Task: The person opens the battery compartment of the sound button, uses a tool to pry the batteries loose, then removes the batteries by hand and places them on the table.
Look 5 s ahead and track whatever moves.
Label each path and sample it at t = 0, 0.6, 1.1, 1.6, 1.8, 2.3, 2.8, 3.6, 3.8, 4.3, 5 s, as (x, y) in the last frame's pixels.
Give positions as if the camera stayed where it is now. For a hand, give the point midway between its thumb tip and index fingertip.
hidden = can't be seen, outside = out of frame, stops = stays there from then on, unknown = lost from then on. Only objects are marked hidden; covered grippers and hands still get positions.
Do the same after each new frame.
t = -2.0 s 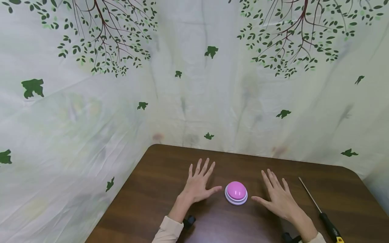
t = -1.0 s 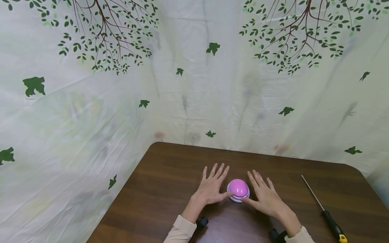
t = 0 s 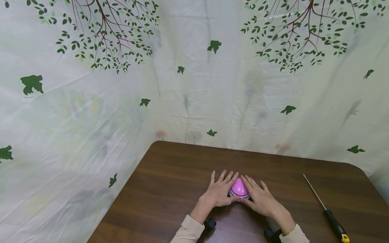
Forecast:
pink and white round sound button: (239, 188) (240, 189) (239, 188) (240, 186) (240, 182) (242, 176) (242, 175) (244, 175) (245, 180) stops
left hand: (233, 185) (234, 185) (234, 185) (234, 182) (235, 179) (236, 173) (236, 171) (236, 171) (235, 171) (235, 170) (233, 168)
right hand: (234, 187) (235, 187) (235, 186) (235, 183) (236, 180) (238, 174) (238, 173) (242, 170) (242, 170) (245, 169) (248, 168)

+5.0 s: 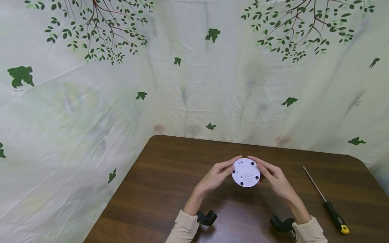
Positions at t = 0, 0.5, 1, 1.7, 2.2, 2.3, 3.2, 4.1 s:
pink and white round sound button: (246, 173) (245, 172) (247, 170) (248, 175) (243, 163) (244, 163) (242, 167) (246, 171)
left hand: (233, 162) (232, 162) (234, 164) (238, 173) (234, 164) (234, 164) (236, 168) (240, 171)
right hand: (248, 162) (241, 172) (245, 170) (247, 173) (244, 164) (243, 164) (245, 167) (247, 170)

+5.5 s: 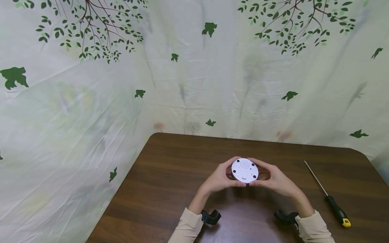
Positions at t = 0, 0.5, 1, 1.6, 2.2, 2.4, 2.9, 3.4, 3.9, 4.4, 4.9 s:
right hand: (243, 171) (242, 175) (242, 176) (241, 175) (239, 176) (238, 177) (238, 178) (238, 178) (239, 176) (236, 178) (236, 180)

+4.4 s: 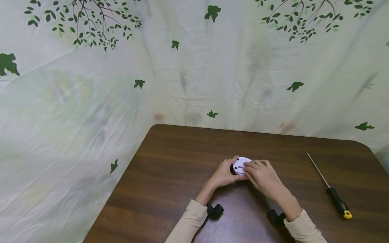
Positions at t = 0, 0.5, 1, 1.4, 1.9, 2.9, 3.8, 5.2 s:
small white battery cover: (242, 171) (246, 172) (246, 172) (247, 171) (258, 161) (307, 159) stops
right hand: (238, 171) (238, 173) (237, 173) (237, 171) (250, 161) (299, 162) (312, 162) (332, 199)

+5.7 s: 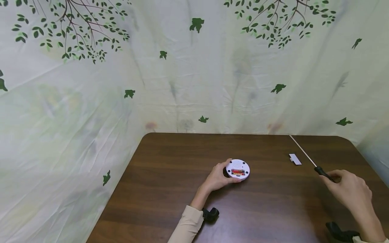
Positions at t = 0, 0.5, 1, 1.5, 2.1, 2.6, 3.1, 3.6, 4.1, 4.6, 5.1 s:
black and yellow screwdriver: (318, 169) (291, 161) (278, 158) (288, 164) (277, 157) (285, 161) (288, 166) (289, 166) (288, 166) (283, 160) (283, 158)
right hand: (318, 176) (293, 162) (283, 157) (291, 160) (279, 155) (287, 158) (290, 165) (291, 165) (292, 163) (285, 157) (283, 155)

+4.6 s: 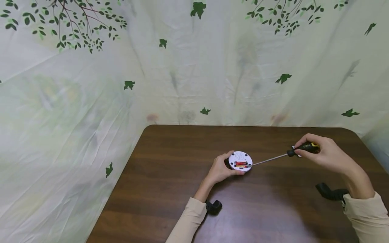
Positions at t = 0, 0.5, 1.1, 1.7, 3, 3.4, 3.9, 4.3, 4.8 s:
black and yellow screwdriver: (288, 154) (287, 152) (291, 162) (290, 165) (298, 164) (312, 159) (339, 166) (340, 179) (331, 182)
right hand: (289, 151) (287, 149) (293, 160) (293, 163) (301, 163) (312, 160) (339, 170) (343, 182) (328, 187)

